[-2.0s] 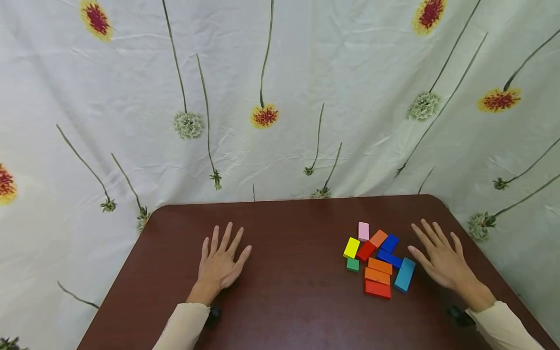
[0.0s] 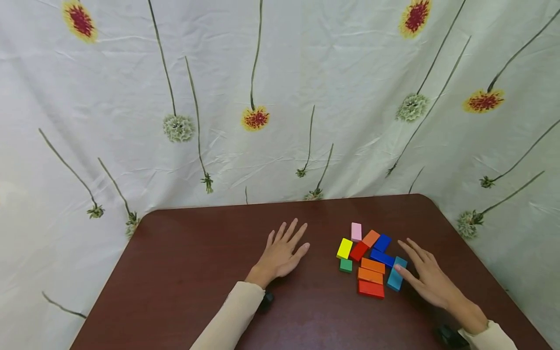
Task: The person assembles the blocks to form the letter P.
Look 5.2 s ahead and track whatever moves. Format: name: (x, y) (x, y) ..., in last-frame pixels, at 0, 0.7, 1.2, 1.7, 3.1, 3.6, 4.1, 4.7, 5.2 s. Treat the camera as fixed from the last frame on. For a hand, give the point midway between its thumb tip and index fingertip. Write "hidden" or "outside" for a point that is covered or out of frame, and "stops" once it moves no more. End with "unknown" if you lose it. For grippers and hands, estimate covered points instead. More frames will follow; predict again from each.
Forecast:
yellow block: (345, 249) (345, 249) (345, 249) (345, 249) (327, 248) (290, 265) (261, 294) (260, 299) (259, 304)
left hand: (295, 233) (320, 236) (333, 242) (334, 248) (317, 248) (280, 267) (253, 297) (252, 302) (250, 304)
right hand: (384, 253) (382, 264) (382, 267) (380, 268) (380, 275) stops

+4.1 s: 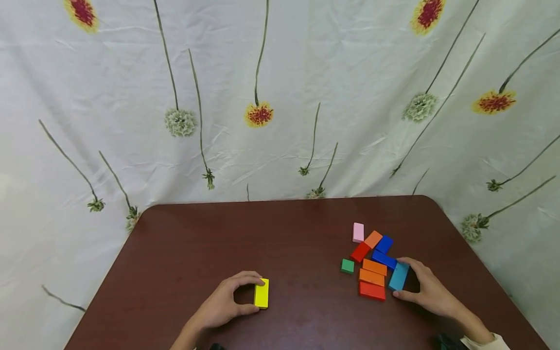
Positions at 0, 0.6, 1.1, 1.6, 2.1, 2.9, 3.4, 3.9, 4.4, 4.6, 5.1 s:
yellow block: (262, 294) (261, 298) (259, 303) stops
long light blue block: (399, 276) (399, 276) (401, 276) (399, 268) (378, 260) (335, 259) (318, 263) (290, 264) (273, 268) (270, 267) (261, 271)
right hand: (382, 276) (383, 276) (384, 277) (384, 268) (363, 259) (321, 259) (303, 263) (276, 264) (260, 266) (257, 267) (248, 271)

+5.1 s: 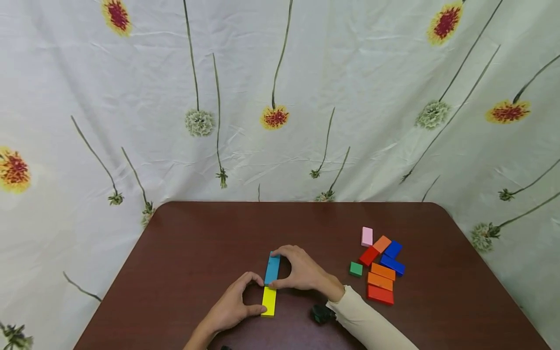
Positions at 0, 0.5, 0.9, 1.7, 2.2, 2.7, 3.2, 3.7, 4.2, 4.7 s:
right hand: (259, 269) (259, 270) (258, 271) (259, 270) (259, 269) (278, 258) (321, 235) (347, 230) (352, 235) (353, 236)

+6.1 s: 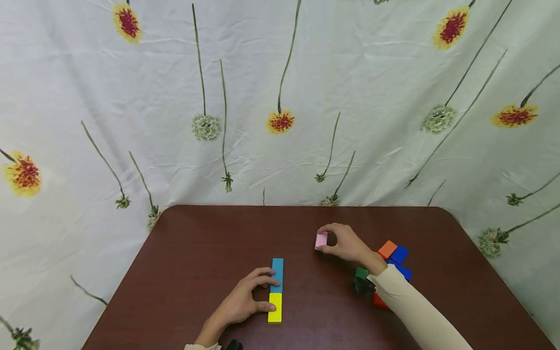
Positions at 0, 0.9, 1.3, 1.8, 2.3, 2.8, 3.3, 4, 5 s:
pink block: (321, 240) (285, 247) (280, 248) stops
right hand: (308, 240) (271, 245) stops

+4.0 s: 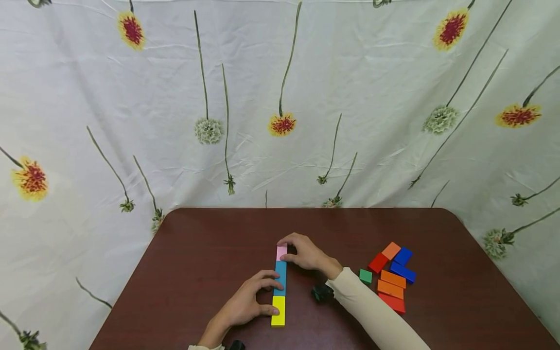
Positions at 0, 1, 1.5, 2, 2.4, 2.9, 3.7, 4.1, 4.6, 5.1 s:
short red block: (379, 263) (379, 263) (379, 263) (379, 263) (379, 263) (379, 263) (379, 263) (376, 262) (375, 259) (366, 251)
right hand: (269, 250) (270, 249) (271, 246) (317, 238) (351, 243) (361, 256) (363, 263) (362, 264) (361, 260) (353, 252)

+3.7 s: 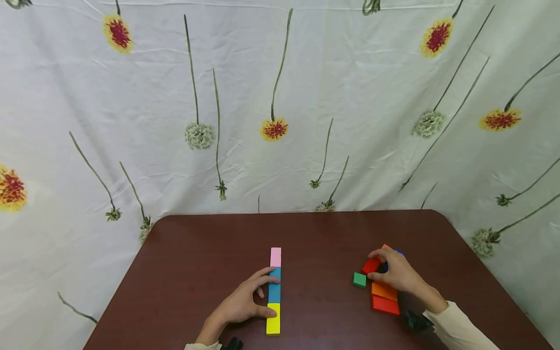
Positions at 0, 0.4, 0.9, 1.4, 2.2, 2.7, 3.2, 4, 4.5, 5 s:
short red block: (371, 266) (370, 265) (369, 262) (361, 254) (324, 245) (300, 239) (285, 238) (278, 238) stops
right hand: (357, 266) (356, 267) (355, 263) (347, 255) (312, 247) (289, 241) (275, 238) (267, 238) stops

